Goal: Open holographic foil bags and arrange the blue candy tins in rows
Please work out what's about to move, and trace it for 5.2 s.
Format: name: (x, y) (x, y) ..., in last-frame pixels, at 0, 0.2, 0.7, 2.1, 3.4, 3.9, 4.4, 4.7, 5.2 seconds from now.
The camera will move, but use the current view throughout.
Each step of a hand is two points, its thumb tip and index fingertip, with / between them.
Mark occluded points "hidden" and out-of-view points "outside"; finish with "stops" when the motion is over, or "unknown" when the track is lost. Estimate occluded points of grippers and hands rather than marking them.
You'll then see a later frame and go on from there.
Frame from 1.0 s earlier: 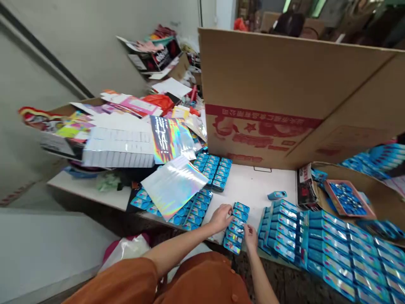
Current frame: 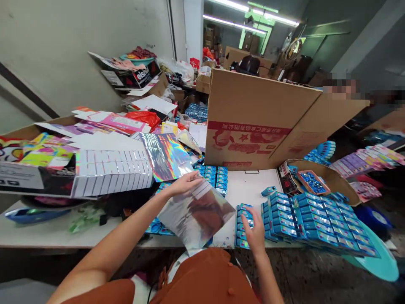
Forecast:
holographic sticker sheet: (196, 213) (200, 221) (194, 229) (201, 253) (246, 216) (247, 218) (234, 245) (222, 246) (220, 252)
left hand: (204, 180)/(199, 182) (213, 193)/(209, 196) (212, 191)/(210, 191) (225, 224)/(223, 227) unknown
right hand: (244, 216)/(245, 209) (232, 207)/(233, 194) (225, 207)/(226, 193) (227, 225)/(225, 220) (264, 203)/(274, 200) (273, 214)/(263, 211) (261, 229)/(249, 223) (258, 235)/(247, 226) (256, 242)/(264, 221)

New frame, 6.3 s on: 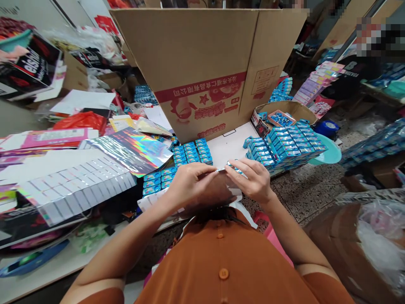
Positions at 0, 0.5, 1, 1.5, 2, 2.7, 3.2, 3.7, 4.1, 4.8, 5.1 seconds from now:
holographic sticker sheet: (206, 194) (207, 194) (153, 182) (160, 191) stops
small holographic sticker: hidden (223, 167) (241, 156) (247, 166) (242, 163) (238, 164) (239, 164) (237, 164) stops
left hand: (217, 174)/(219, 173) (216, 170)/(217, 172) (187, 154)/(188, 156) (212, 162)/(213, 159) (241, 161)/(238, 164) (236, 163)/(233, 163) (235, 164)/(232, 164) (234, 164)/(232, 163) (234, 164)/(231, 162) (233, 166)/(225, 166) (235, 166)/(227, 165)
right hand: (232, 176)/(225, 169) (231, 176)/(225, 171) (242, 157)/(240, 158) (252, 164)/(252, 166) (249, 163)/(248, 165) (243, 163)/(242, 165) (242, 163)/(241, 165) (239, 163)/(239, 166) (234, 165)/(236, 162) stops

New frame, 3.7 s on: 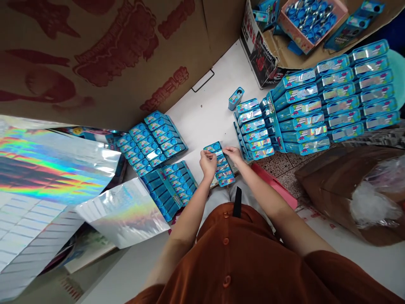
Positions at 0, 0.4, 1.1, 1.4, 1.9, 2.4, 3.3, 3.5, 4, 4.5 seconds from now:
holographic sticker sheet: (124, 213) (124, 213) (124, 213) (124, 213) (124, 213) (124, 213) (143, 207) (143, 215) (124, 253) (132, 257)
small holographic sticker: (218, 153) (215, 153) (216, 156) (216, 155) (216, 155) (214, 152) (211, 162) stops
left hand: (214, 155)/(210, 154) (214, 155)/(209, 152) (213, 156)/(202, 157) (216, 154)/(205, 153) (216, 152)/(207, 152) (217, 151)/(206, 151) (82, 211)/(70, 218) (81, 220)/(80, 219) outside/(53, 283) outside/(53, 282)
right hand: (222, 149)/(223, 150) (215, 152)/(219, 144) (218, 150)/(219, 146) (218, 156)/(219, 146) (218, 156)/(219, 146) (218, 155)/(220, 144) (220, 175)/(223, 165) (199, 187)/(201, 176) (106, 265)/(72, 268) (103, 273)/(80, 273)

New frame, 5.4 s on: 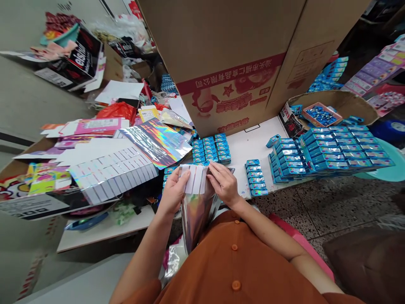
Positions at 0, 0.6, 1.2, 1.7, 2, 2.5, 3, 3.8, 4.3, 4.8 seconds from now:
holographic sticker sheet: (197, 203) (198, 202) (191, 174) stops
small holographic sticker: hidden hidden (232, 169) (258, 163) (260, 162) (256, 161) stops
left hand: (192, 170)/(192, 169) (191, 171)/(191, 168) (186, 146)/(181, 148) (254, 162)/(250, 160) (258, 160)/(255, 162) (254, 158)/(252, 160) stops
right hand: (210, 177)/(206, 164) (211, 177)/(208, 166) (237, 169)/(236, 171) (264, 164)/(264, 167) (264, 161)/(264, 164) (262, 158)/(261, 162) stops

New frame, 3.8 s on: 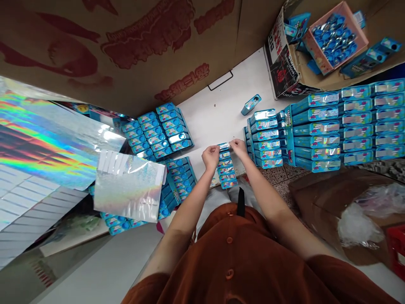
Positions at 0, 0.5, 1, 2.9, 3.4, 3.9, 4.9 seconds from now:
holographic sticker sheet: (129, 186) (129, 186) (129, 186) (129, 186) (129, 186) (129, 186) (101, 200)
row of blue candy tins: (226, 166) (226, 166) (226, 166) (224, 166) (226, 163) (234, 154) (233, 157)
small holographic sticker: (224, 147) (224, 146) (224, 146) (219, 148) (220, 145) (228, 135) (228, 137)
right hand: (230, 143)/(230, 146) (228, 143)/(228, 146) (228, 141)/(230, 141) (236, 180)/(235, 175) (232, 176)/(231, 171) (241, 168)/(240, 166) (210, 185)/(209, 188)

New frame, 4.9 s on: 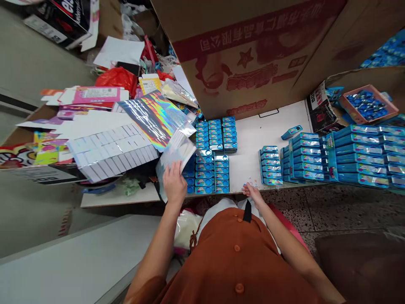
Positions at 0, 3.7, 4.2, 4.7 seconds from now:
holographic sticker sheet: (175, 159) (185, 166) stops
row of blue candy tins: (221, 173) (260, 197) (278, 176) (284, 165)
left hand: (181, 173)/(181, 160) (248, 190)/(238, 178) (251, 174)/(266, 181) (261, 172)/(276, 178)
right hand: (247, 182)/(243, 187) (292, 203)/(282, 195) (291, 154)/(288, 148) (278, 145)/(275, 145)

